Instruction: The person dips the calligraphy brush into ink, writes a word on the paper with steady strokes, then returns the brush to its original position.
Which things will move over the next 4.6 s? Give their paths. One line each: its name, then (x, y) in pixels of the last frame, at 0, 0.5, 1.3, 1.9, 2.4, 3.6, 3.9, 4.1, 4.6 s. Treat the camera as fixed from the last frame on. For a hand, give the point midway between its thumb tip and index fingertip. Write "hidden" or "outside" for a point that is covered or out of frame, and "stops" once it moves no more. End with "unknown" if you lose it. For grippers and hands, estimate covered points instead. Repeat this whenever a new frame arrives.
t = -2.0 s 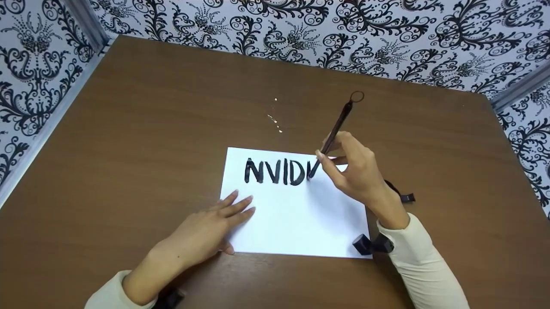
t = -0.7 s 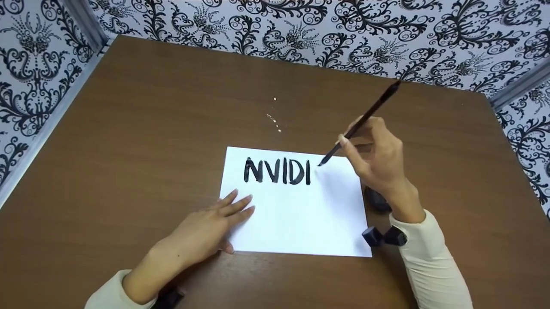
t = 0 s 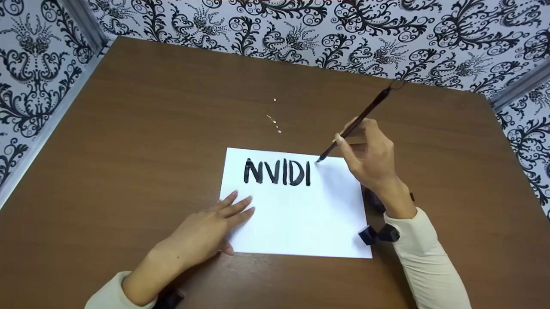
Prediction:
dark calligraphy brush: (353, 125) (352, 125) (341, 132) (333, 138) (339, 135) (352, 126) stops
right hand: (344, 135) (342, 136) (333, 144) (327, 152) (333, 149) (343, 136) (342, 138) (342, 139) (342, 143)

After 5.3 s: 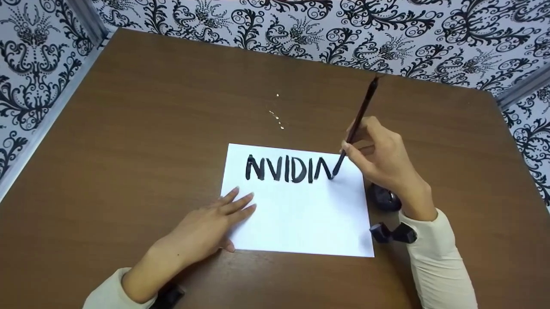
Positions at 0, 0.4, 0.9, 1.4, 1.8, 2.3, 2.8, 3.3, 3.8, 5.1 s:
dark calligraphy brush: (355, 128) (359, 125) (354, 127) (356, 125) (357, 125) (359, 125) (383, 115) (445, 131) (416, 180) (404, 184)
right hand: (348, 141) (349, 138) (344, 141) (347, 138) (348, 137) (349, 137) (371, 126) (437, 135) (417, 166) (402, 168)

